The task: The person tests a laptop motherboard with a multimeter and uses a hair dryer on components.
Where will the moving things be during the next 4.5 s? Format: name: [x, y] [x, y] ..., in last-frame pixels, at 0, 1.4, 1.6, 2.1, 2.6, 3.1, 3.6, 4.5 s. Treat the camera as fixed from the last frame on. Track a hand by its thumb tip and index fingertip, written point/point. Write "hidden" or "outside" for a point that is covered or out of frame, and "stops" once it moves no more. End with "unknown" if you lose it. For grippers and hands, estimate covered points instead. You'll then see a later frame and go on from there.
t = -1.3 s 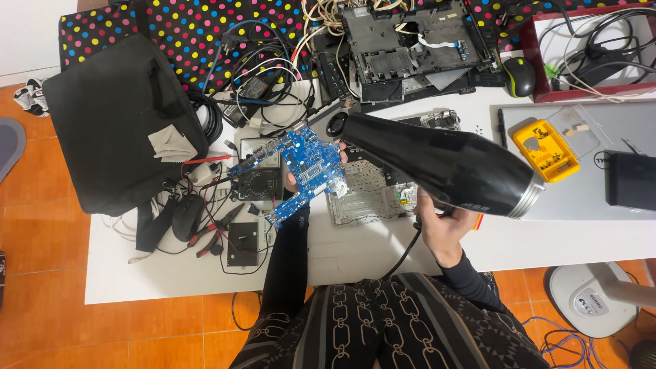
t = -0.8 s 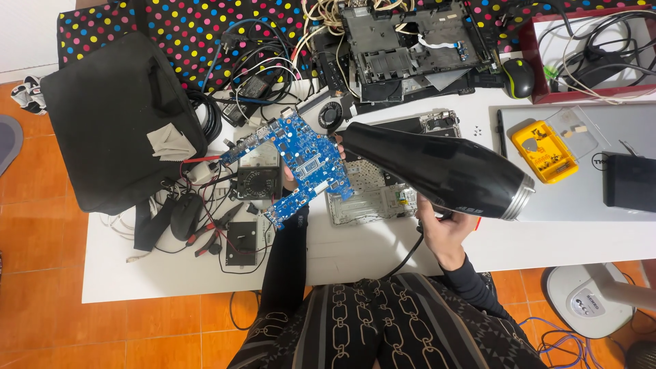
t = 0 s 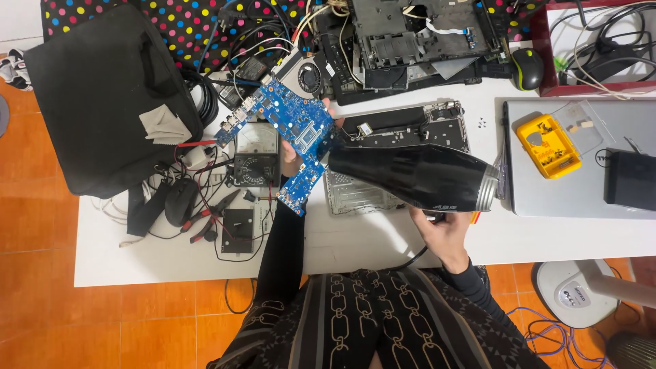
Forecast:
blue laptop motherboard with fan: [293, 125] [285, 124] [294, 130] [308, 139] [308, 145] [310, 144] [305, 146] [275, 106]
black hair dryer: [422, 178] [428, 167] [418, 169] [433, 152] [462, 137] [447, 162] [440, 161] [454, 164]
left hand: [282, 140]/[317, 102] [272, 140]/[302, 99] [285, 145]/[316, 108] [297, 152]/[330, 131] [296, 161]/[346, 126] [299, 160]/[323, 147] [294, 156]/[317, 135] [258, 113]/[293, 85]
right hand: [412, 205]/[420, 196] [420, 197]/[430, 189] [411, 200]/[420, 187] [412, 182]/[420, 179] [433, 170]/[450, 160] [417, 188]/[423, 181] [412, 186]/[420, 181] [442, 195]/[452, 193]

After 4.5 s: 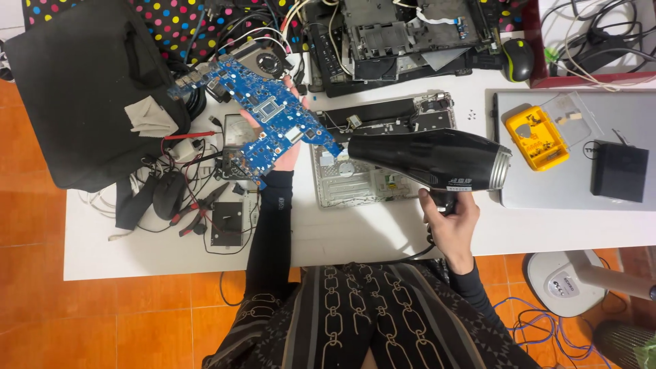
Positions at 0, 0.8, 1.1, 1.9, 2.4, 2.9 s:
blue laptop motherboard with fan: [258, 103] [315, 84] [318, 100] [292, 88] [304, 98] [306, 102]
black hair dryer: [436, 162] [475, 165] [488, 162] [415, 176] [441, 140] [432, 142]
left hand: [241, 110]/[276, 81] [297, 87]/[307, 90] [304, 96]/[303, 90] [287, 108]/[288, 106] [300, 122]/[298, 120] [308, 121]/[308, 113]
right hand: [424, 193]/[433, 191] [448, 194]/[461, 187] [456, 189]/[469, 183] [416, 204]/[428, 187] [429, 174]/[440, 167] [417, 175]/[430, 169]

